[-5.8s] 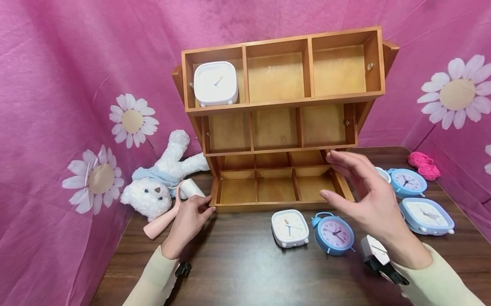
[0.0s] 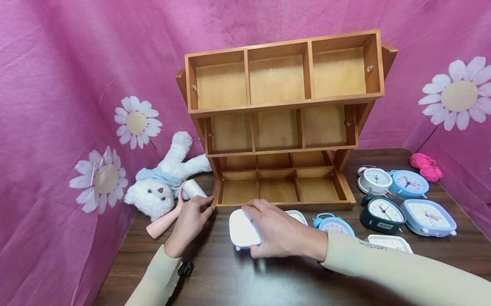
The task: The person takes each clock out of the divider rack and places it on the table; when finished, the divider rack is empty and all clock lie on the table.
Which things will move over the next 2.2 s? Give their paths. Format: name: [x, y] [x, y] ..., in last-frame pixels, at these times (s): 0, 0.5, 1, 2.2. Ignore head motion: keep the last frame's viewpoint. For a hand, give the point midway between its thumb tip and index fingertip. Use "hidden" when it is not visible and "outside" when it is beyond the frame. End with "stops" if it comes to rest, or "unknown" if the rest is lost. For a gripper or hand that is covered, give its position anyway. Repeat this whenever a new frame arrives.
right hand: [251, 230] [250, 235] [248, 234] [311, 192]

